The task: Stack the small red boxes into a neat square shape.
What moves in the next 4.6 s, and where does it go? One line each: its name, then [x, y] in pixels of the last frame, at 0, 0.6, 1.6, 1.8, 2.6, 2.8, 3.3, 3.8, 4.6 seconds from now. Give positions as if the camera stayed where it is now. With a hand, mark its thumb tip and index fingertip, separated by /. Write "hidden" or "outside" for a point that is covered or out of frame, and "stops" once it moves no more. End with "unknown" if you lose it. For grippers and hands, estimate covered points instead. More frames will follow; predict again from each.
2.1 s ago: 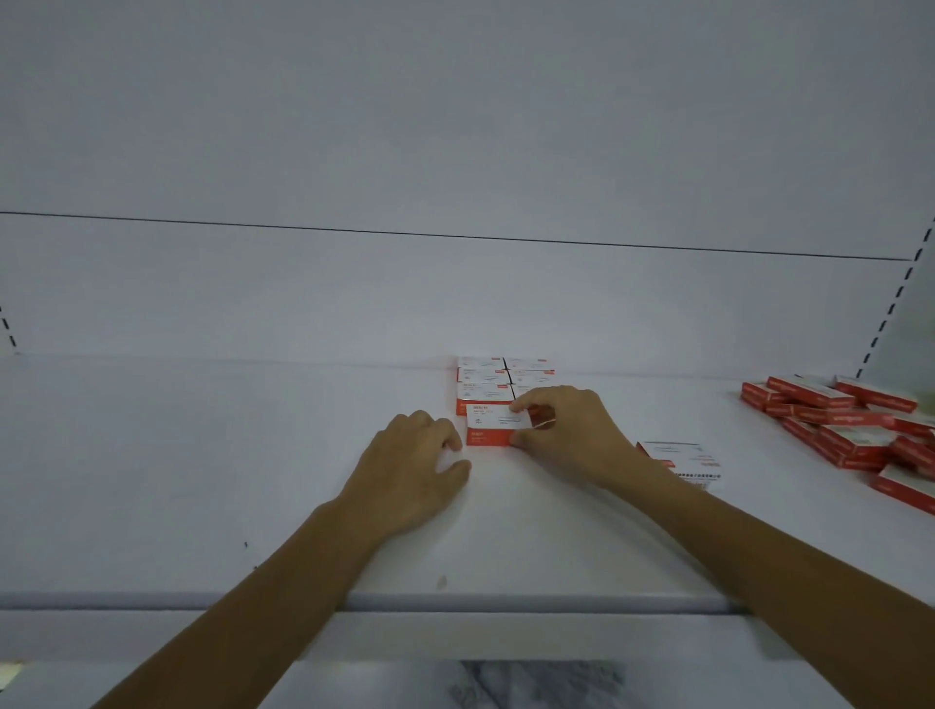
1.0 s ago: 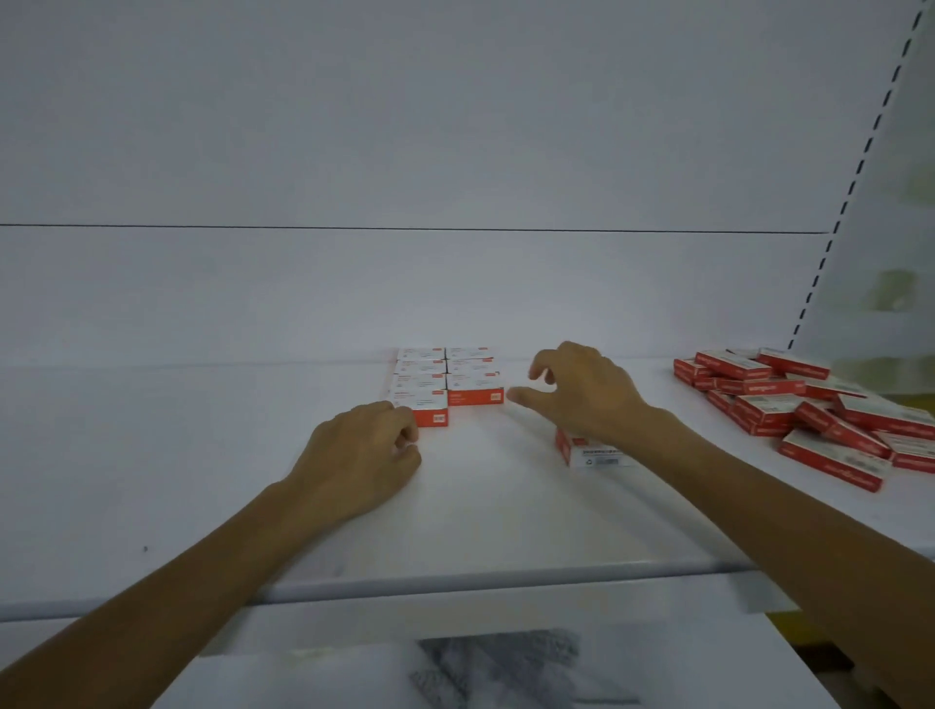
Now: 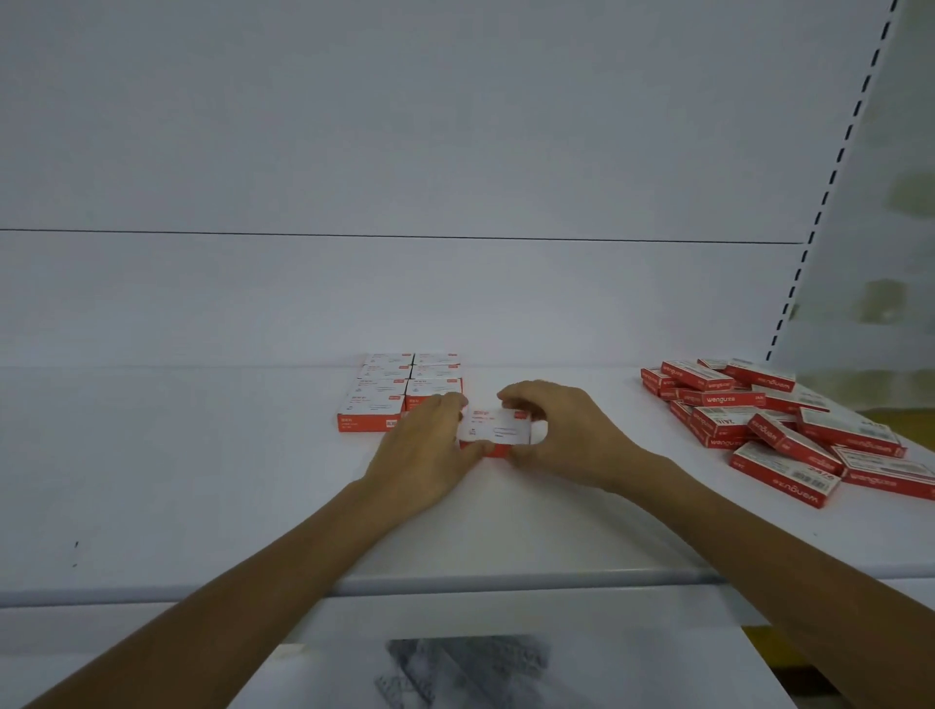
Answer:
small red and white box: [494, 431] [450, 429] [433, 413] stops
small red staple box: [697, 376] [697, 376] [697, 376] [697, 376] [697, 376] [697, 376] [688, 377] [674, 391] [647, 383]
left hand: [490, 432]/[465, 389] [414, 427]/[405, 389] [380, 416]/[354, 385] [417, 422]/[403, 369] [701, 370]/[675, 352] [712, 367]/[673, 347] [709, 372]/[680, 368] [713, 399]/[647, 368] [628, 394]/[625, 372]
right hand: [495, 448]/[497, 389] [458, 435]/[459, 403] [432, 421]/[446, 386] [449, 405]/[471, 358] [732, 346]/[728, 332] [712, 356]/[705, 342] [698, 364]/[693, 385] [681, 357]/[681, 396] [648, 396]/[628, 362]

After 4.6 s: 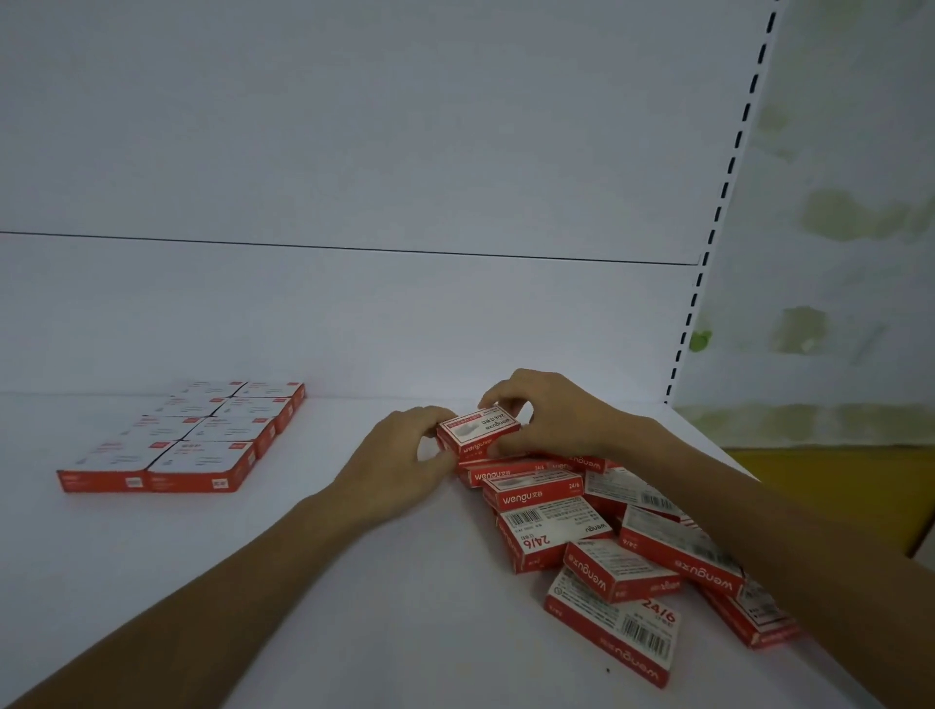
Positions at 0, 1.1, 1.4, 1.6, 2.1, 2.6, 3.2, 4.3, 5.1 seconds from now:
small red staple box: [478, 431] [485, 410] [476, 400] stops
small red staple box: [497, 471] [475, 438] [474, 435] [474, 434] [469, 416] [470, 407] [509, 380] [527, 400] [526, 398]
small red staple box: hidden [559, 441] [559, 441] [559, 441] [561, 451] [557, 455] [557, 455] [557, 455] [539, 452]
left hand: [462, 442]/[466, 414] [482, 440]/[471, 415] [479, 436]/[464, 407] [481, 437]/[466, 411] [471, 424]/[458, 386] [464, 413]/[444, 371] [473, 436]/[456, 387] [471, 454]/[462, 443] [480, 442]/[479, 421]
right hand: [485, 446]/[473, 401] [500, 411]/[500, 398] [493, 403]/[507, 402] [489, 402]/[503, 398] [500, 413]/[502, 438] [483, 423]/[476, 364] [516, 393]/[516, 357] [539, 406]/[549, 396] [510, 462]/[516, 429]

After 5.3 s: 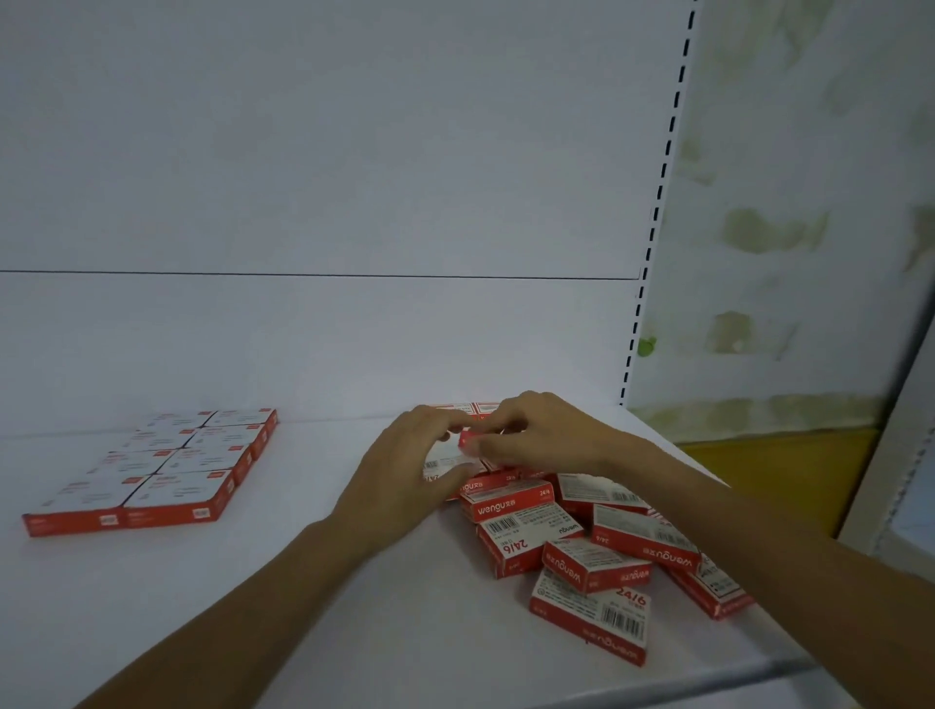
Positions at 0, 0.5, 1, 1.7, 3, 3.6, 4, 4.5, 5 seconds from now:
small red staple box: [482, 444] [456, 420] [456, 423] [454, 431] [448, 427] [459, 427] stops
small red staple box: hidden hidden hidden [514, 450] [514, 450] [522, 449] [532, 457] [508, 386] [497, 421]
small red staple box: [446, 466] [448, 469] [448, 469] [449, 463] [448, 456] [459, 467] [472, 475] stops
left hand: [478, 459]/[478, 417] [445, 420]/[441, 409] [435, 422]/[430, 389] [453, 461]/[458, 445] [436, 468]/[430, 439] [442, 471]/[442, 452] [458, 448]/[453, 458] [487, 387]/[498, 362] [484, 390]/[487, 393]
right hand: [462, 440]/[463, 453] [457, 438]/[446, 383] [456, 439]/[449, 396] [463, 441]/[472, 427] [462, 425]/[464, 422] [518, 455]/[504, 442] [523, 462]/[516, 445] [476, 406]/[475, 347] [497, 429]/[478, 387]

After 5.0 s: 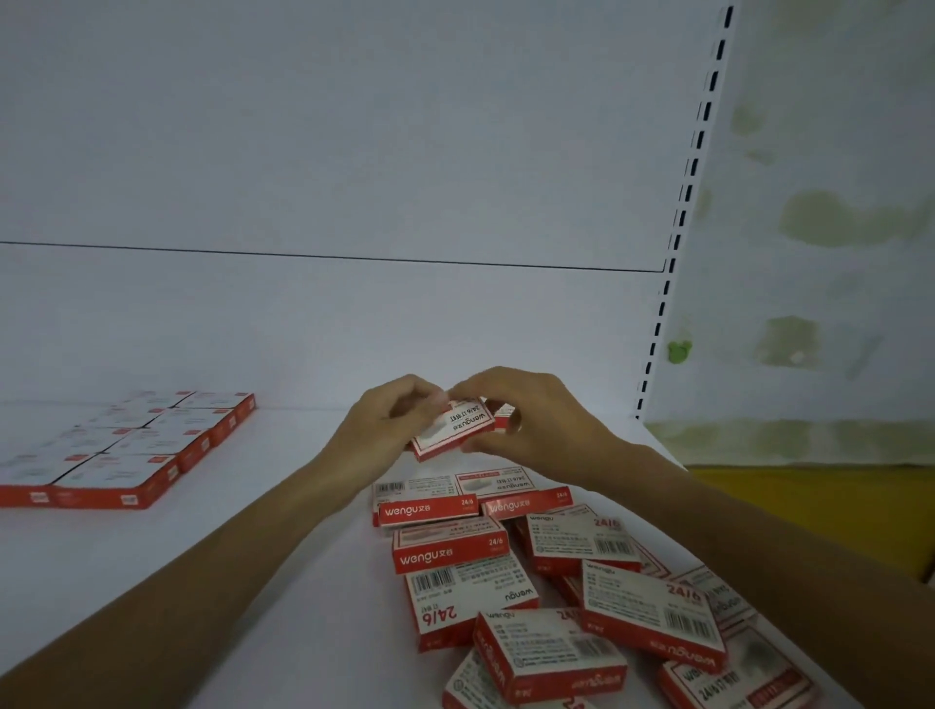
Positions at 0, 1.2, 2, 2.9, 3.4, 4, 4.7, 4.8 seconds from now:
small red staple box: [453, 428] [484, 431] stops
small red staple box: [492, 479] [492, 479] [486, 471] [431, 401] [416, 454] [430, 454] stops
small red staple box: [413, 488] [413, 488] [421, 488] [401, 502] [401, 502] [419, 484] [467, 432] [465, 431]
left hand: [445, 391]/[451, 394] [415, 476]/[419, 470] [435, 490]/[429, 486] [412, 413]/[400, 398] [413, 455]/[391, 463] [429, 494]/[429, 486] [443, 424]/[449, 418] [446, 441]/[444, 407]
right hand: [458, 437]/[441, 387] [495, 437]/[500, 426] [476, 476]/[492, 469] [441, 418]/[438, 368] [435, 461]/[439, 439] [419, 472]/[448, 489] [456, 465]/[465, 427] [459, 468]/[462, 415]

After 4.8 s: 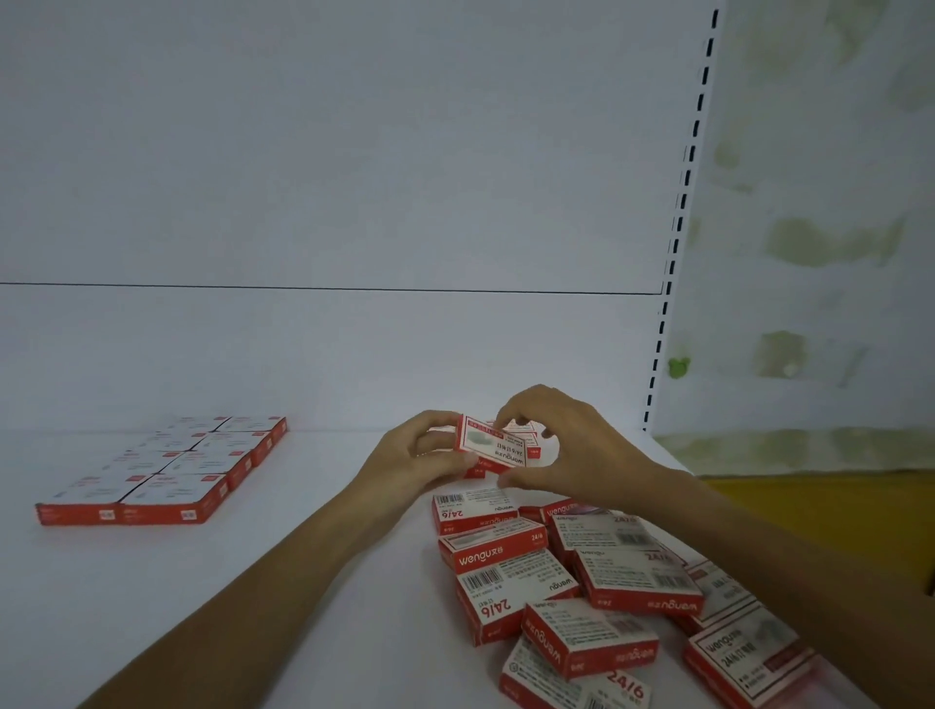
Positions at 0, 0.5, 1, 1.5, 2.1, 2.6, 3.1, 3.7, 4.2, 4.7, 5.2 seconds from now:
small red staple box: [492, 443] [499, 437] [522, 452] [512, 467] [509, 462] hidden hidden [505, 463] stops
small red staple box: [473, 509] [473, 509] [479, 504] [478, 501] [479, 501] [469, 466] [464, 447] [502, 413] [468, 443] [438, 497] [419, 486]
left hand: [477, 452]/[473, 422] [484, 445]/[472, 414] [480, 513]/[466, 486] [480, 514]/[467, 488] [472, 519]/[467, 485] [459, 475]/[459, 444] [436, 415]/[447, 439] [471, 413]/[461, 376] [438, 508]/[431, 482] [421, 500]/[417, 481] [430, 498]/[422, 483]
right hand: [490, 475]/[489, 428] [507, 452]/[495, 415] [525, 460]/[529, 438] [522, 473]/[525, 455] [519, 464]/[532, 447] [497, 459]/[470, 435] [476, 459]/[467, 410] [498, 427]/[493, 381] [482, 449]/[482, 412] [475, 498]/[474, 476] [461, 488]/[464, 473]

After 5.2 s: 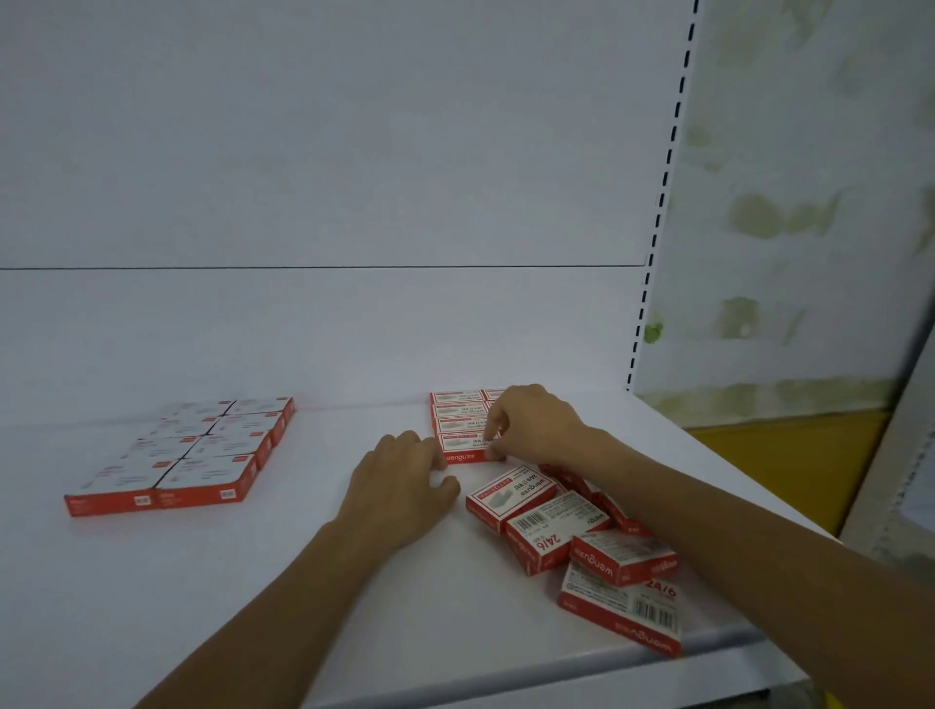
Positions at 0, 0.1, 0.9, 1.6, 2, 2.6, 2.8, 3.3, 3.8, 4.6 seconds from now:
small red staple box: [465, 447] [468, 448] [484, 450] stops
small red staple box: hidden hidden [555, 433] [495, 429] [475, 417] [476, 405] [478, 411] [460, 410] [485, 405] [554, 444]
left hand: [458, 461]/[446, 449] [463, 467]/[453, 455] [484, 451]/[490, 435] [515, 472]/[485, 372] [490, 441]/[476, 393] [449, 392]/[461, 376] [459, 404]/[470, 392] [463, 399]/[439, 388] [478, 418]/[469, 381] [503, 458]/[514, 469]
right hand: [482, 451]/[482, 438] [482, 447]/[481, 439] [545, 407]/[552, 426] [502, 379]/[479, 388] [450, 455]/[464, 360] [488, 416]/[482, 358] [491, 416]/[486, 360] [446, 449]/[453, 389] [494, 426]/[490, 362] [555, 450]/[543, 426]

